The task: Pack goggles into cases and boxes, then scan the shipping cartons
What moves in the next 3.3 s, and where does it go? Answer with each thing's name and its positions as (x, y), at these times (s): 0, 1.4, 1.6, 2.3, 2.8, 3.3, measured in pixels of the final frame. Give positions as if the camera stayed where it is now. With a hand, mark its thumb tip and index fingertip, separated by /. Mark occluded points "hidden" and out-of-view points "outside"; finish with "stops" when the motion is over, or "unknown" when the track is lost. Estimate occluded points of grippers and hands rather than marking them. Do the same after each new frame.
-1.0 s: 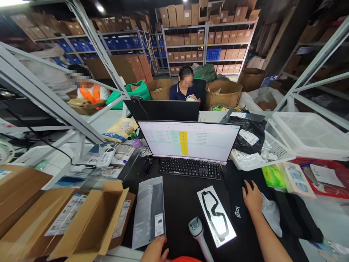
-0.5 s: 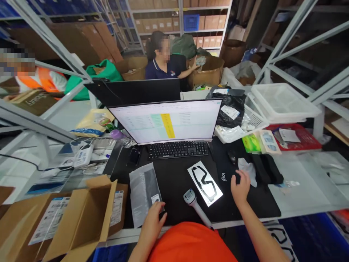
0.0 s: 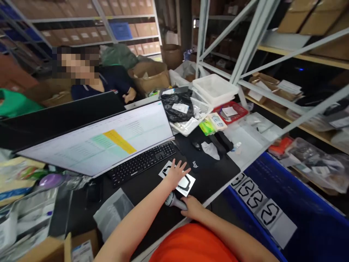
white goggles box: (178, 178) (159, 192) (161, 193) (171, 200) (172, 198) (173, 198)
gray handheld barcode scanner: (176, 202) (198, 191) (197, 192) (211, 167) (217, 156) (220, 161)
left hand: (172, 187)/(189, 170) (152, 206)/(156, 187) (154, 207)/(157, 188) (170, 208)/(178, 189) (164, 205)/(152, 187) (161, 202)/(148, 195)
right hand: (184, 214)/(182, 203) (193, 199)/(193, 197) (194, 201)/(197, 201) unknown

